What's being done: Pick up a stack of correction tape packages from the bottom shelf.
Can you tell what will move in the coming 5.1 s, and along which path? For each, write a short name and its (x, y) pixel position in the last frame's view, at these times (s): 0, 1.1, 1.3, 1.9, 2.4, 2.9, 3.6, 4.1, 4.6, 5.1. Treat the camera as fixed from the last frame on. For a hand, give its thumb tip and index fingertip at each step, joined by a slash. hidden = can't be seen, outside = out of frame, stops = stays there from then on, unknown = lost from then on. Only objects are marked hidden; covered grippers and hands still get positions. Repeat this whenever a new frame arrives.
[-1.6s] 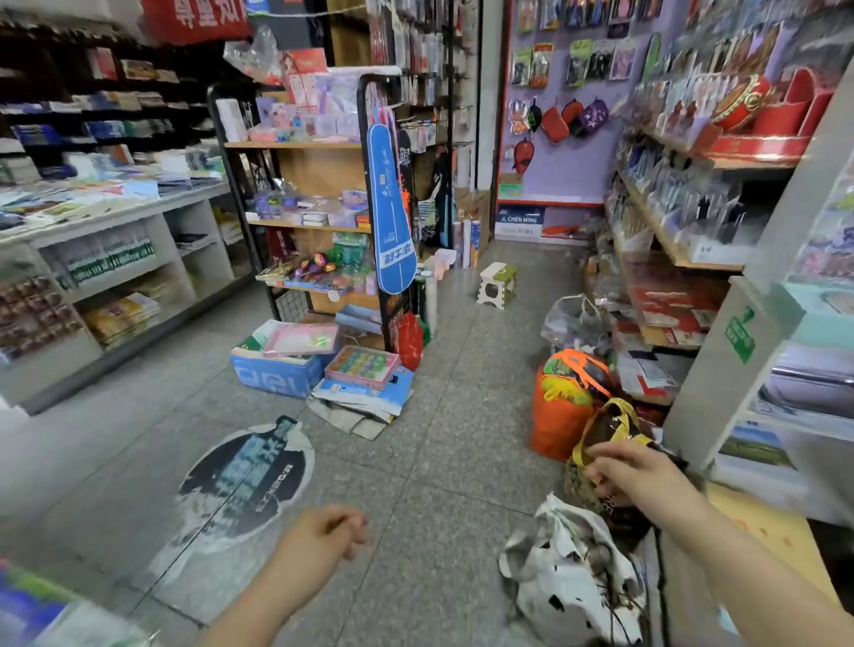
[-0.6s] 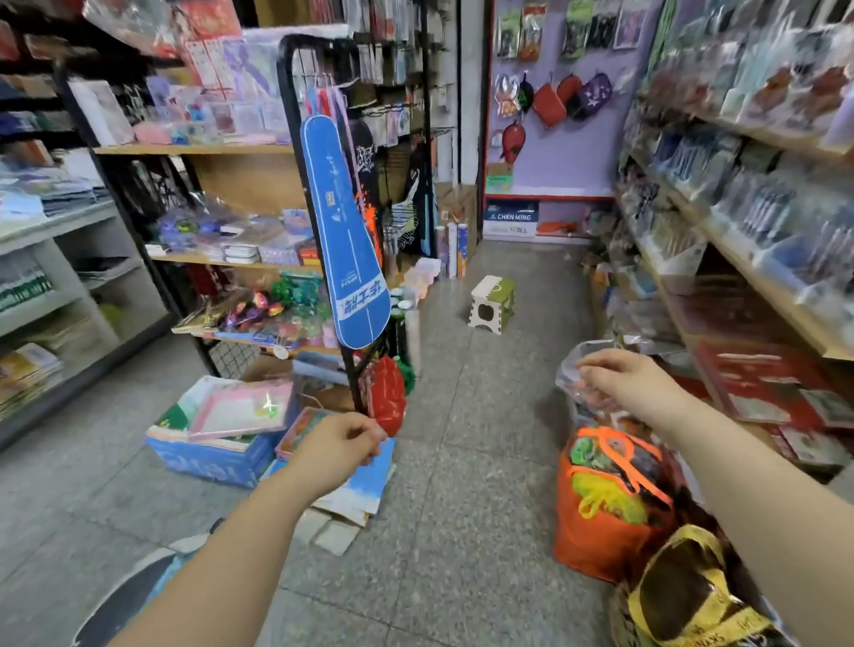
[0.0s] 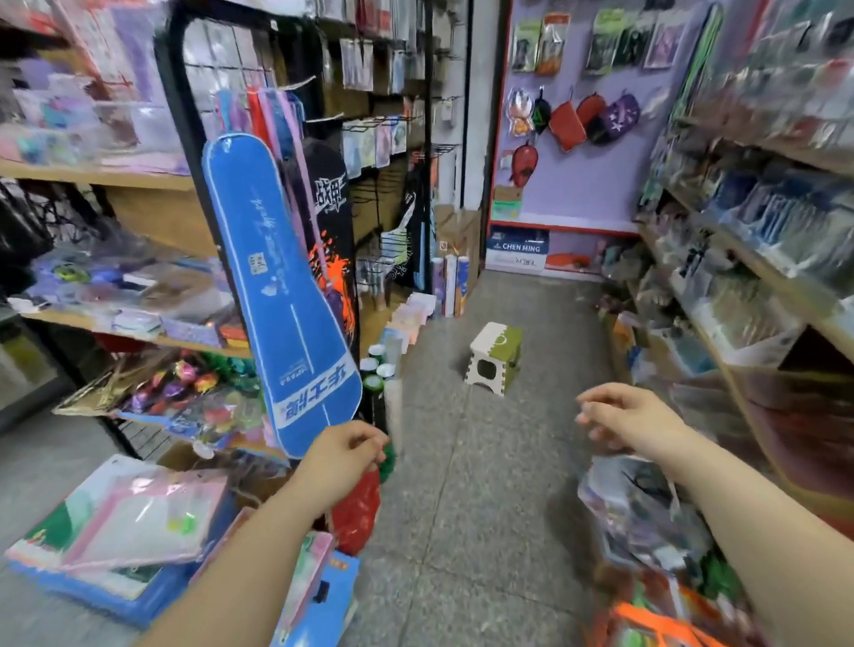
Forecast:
left hand: (380, 434)/(390, 445) (450, 239)/(454, 238) (442, 217)/(446, 216) (411, 201)/(416, 198) (395, 203)/(401, 199) (392, 210)/(397, 208) (412, 260)/(414, 260) (399, 324)/(402, 321) (399, 327)/(405, 328) (411, 333)/(415, 331)
right hand: (581, 403)/(573, 402) (520, 224)/(517, 222) (498, 203)/(496, 202) (432, 189)/(430, 190) (416, 195)/(414, 195) (400, 200)/(399, 200) (407, 245)/(405, 247) (394, 309)/(396, 305) (399, 310)/(397, 313) (415, 309)/(413, 313)

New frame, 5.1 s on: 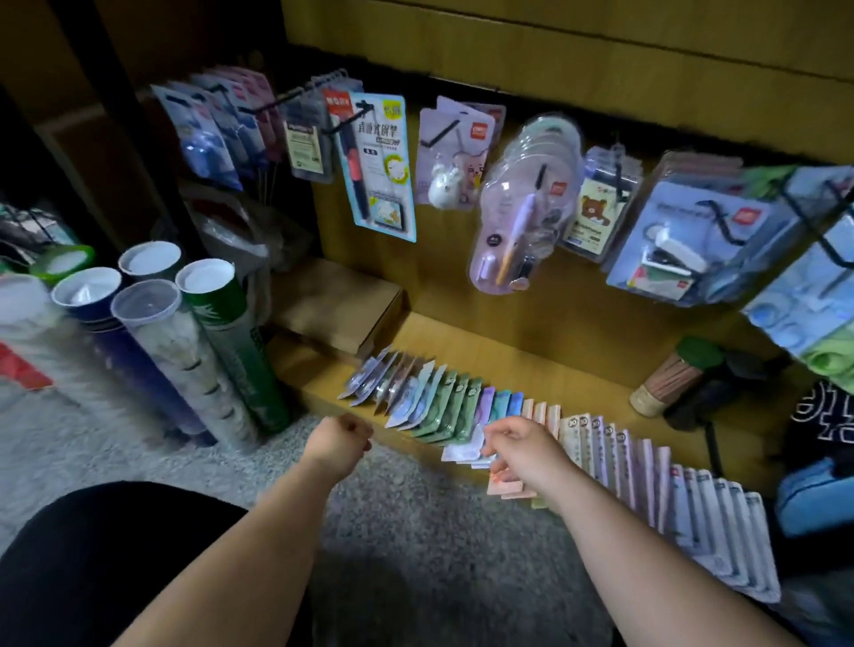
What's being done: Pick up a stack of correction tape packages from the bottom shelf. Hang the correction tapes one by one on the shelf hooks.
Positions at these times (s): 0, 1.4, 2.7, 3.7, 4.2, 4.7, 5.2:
purple Moon correction tape pack: (358, 376) (371, 372) (372, 380) (369, 353) (595, 209) outside hidden
purple Moon correction tape pack: (374, 379) (387, 381) hidden (336, 367) (455, 216) outside outside
mint green Moon correction tape pack: (390, 383) (398, 382) hidden hidden hidden hidden outside
left hand: (361, 422)/(371, 436) (357, 369)/(349, 372) (353, 376)/(365, 385) (355, 371)/(360, 357) (517, 255)/(510, 182) outside outside
right hand: (488, 434)/(474, 430) (401, 370)/(412, 358) (345, 378)/(394, 351) (364, 355)/(366, 334) (555, 228)/(572, 178) outside unknown

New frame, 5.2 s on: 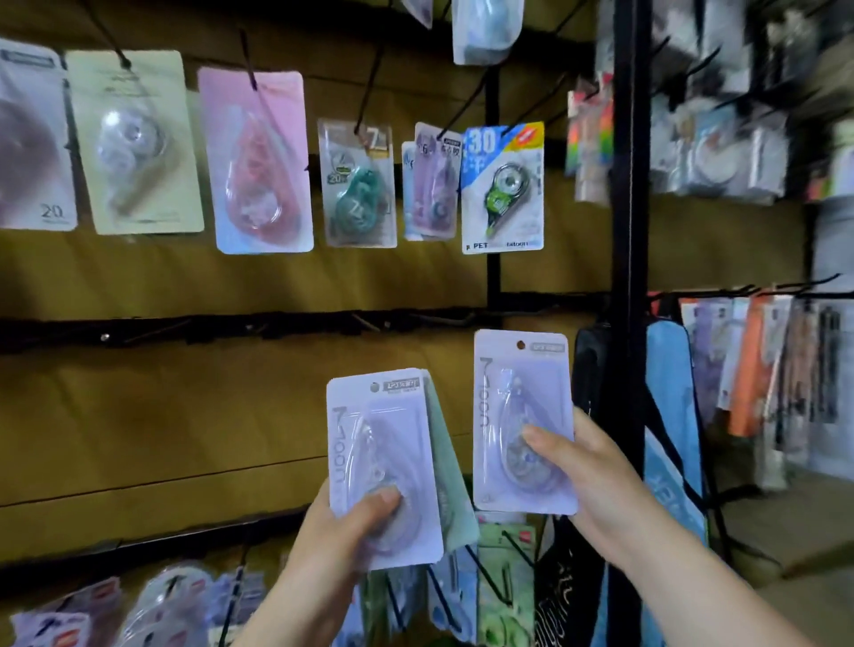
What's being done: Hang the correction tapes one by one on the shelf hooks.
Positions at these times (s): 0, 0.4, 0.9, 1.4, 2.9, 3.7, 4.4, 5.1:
purple Moon correction tape pack: (524, 422) (588, 371) (573, 369) (571, 369) (507, 355) (484, 357) stops
purple Moon correction tape pack: (383, 470) (410, 439) (420, 433) (427, 428) (411, 447) (434, 448) (551, 367) (557, 368)
mint green Moon correction tape pack: (451, 467) (476, 432) (488, 427) (494, 423) (462, 444) (481, 401) (452, 460) (445, 448)
left hand: (397, 501)/(398, 452) (424, 465)/(426, 429) (433, 461)/(430, 425) (436, 453)/(439, 421) (438, 477)/(423, 444) (453, 466)/(455, 435) (467, 496)/(448, 444) (460, 486)/(442, 442)
right hand: (515, 428)/(509, 403) (580, 364)/(570, 355) (572, 362)/(572, 365) (574, 365)/(569, 383) (511, 355)/(522, 358) (461, 424)/(467, 431) (595, 356)/(585, 354) (596, 343)/(587, 348)

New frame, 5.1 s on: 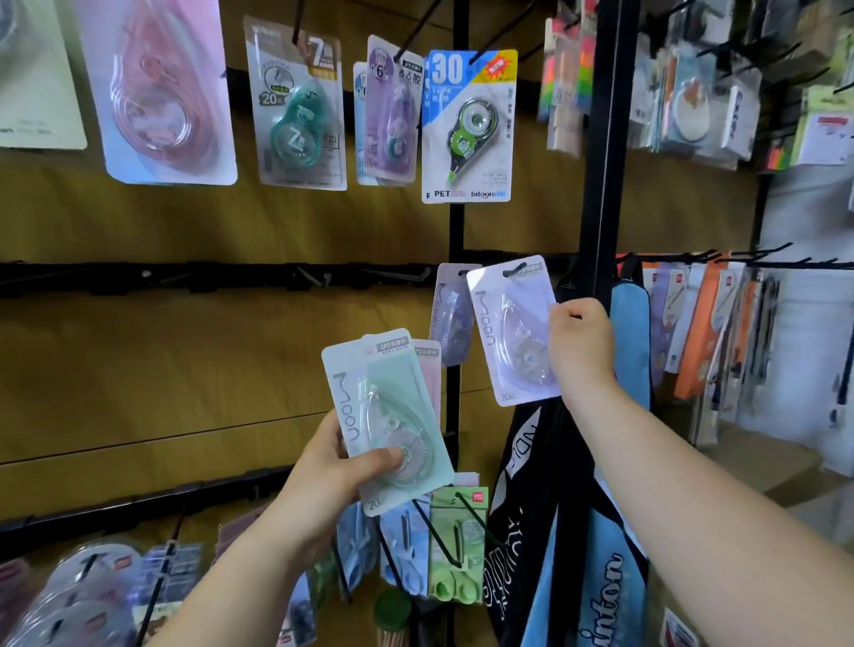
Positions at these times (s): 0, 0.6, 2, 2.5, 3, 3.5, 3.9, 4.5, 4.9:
purple Moon correction tape pack: (518, 331) (462, 320) (438, 320) stops
mint green Moon correction tape pack: (387, 422) (347, 400) (553, 327) (493, 326) (457, 320) (481, 300) stops
pink Moon correction tape pack: (428, 374) (395, 362) (378, 416) (352, 420) (322, 415) (441, 381) (538, 329) (520, 334) (484, 322)
left hand: (409, 457)/(392, 409) (379, 446)/(362, 399) (380, 450)/(364, 400) (362, 452)/(341, 404) (332, 448)/(313, 394) (441, 420)/(422, 359) (531, 365)/(509, 350) (511, 367)/(497, 366) (478, 359)/(475, 370)
right hand: (559, 305)/(550, 310) (501, 312)/(491, 311) (559, 340)/(553, 327) (502, 334)/(503, 325) (467, 337)/(482, 336) (482, 348)/(466, 353) (557, 298)/(542, 293) (542, 313)/(536, 316) (506, 309)/(497, 309)

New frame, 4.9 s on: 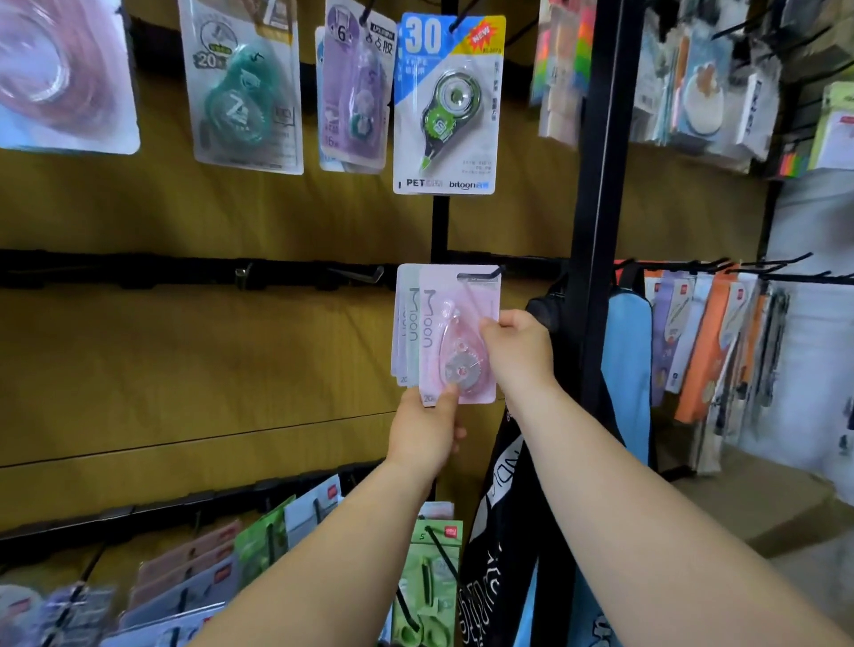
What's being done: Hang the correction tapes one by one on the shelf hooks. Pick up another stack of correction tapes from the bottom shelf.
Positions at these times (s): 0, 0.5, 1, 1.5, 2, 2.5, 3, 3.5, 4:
pink Moon correction tape pack: (458, 334) (437, 328) (451, 318) stops
left hand: (452, 376)/(448, 389) (421, 409)/(433, 430) outside outside outside outside outside outside outside
right hand: (486, 319)/(477, 318) (457, 347)/(460, 354) (345, 625)/outside outside outside outside outside outside outside

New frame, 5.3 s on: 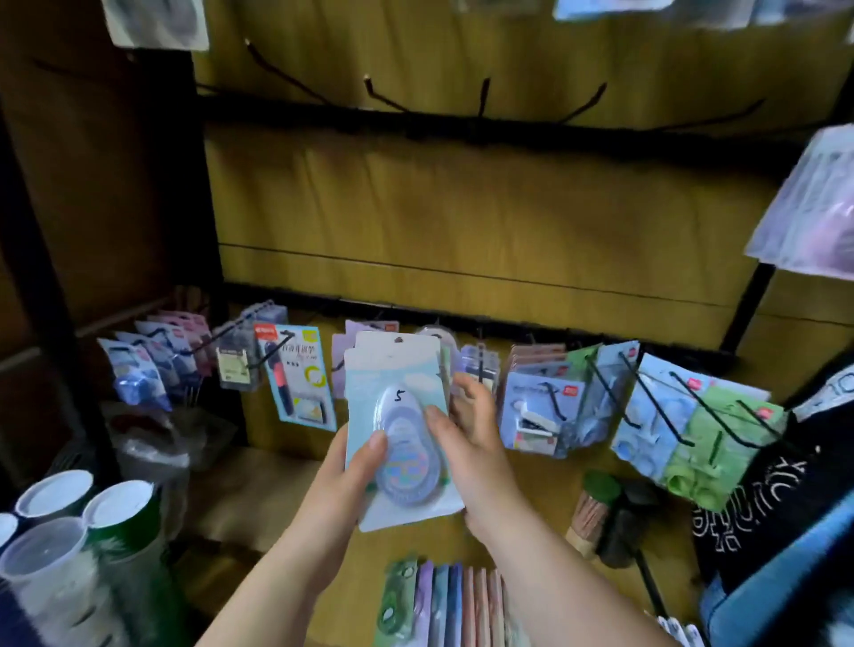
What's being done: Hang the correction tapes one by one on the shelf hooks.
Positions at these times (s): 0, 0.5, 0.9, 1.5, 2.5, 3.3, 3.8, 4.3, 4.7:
light blue correction tape pack: (402, 438) (542, 289) (638, 244) (849, 182) outside outside outside (834, 209) (757, 200)
stack of blue and green correction tape packs: (414, 345) (571, 211) (562, 259) (613, 252) (625, 255) (627, 264) (630, 263) (646, 255) (613, 248)
left hand: (390, 431)/(399, 406) (535, 256)/(518, 257) (631, 276)/(617, 255) (652, 267)/(624, 249) (665, 272)/(635, 252) (663, 277)/(639, 260) (671, 278)/(638, 262) (683, 270)/(656, 251) (649, 267)/(625, 246)
right hand: (421, 406)/(440, 374) (562, 254)/(568, 249) (658, 223)/(664, 246) outside outside outside outside outside (803, 172)/(788, 191)

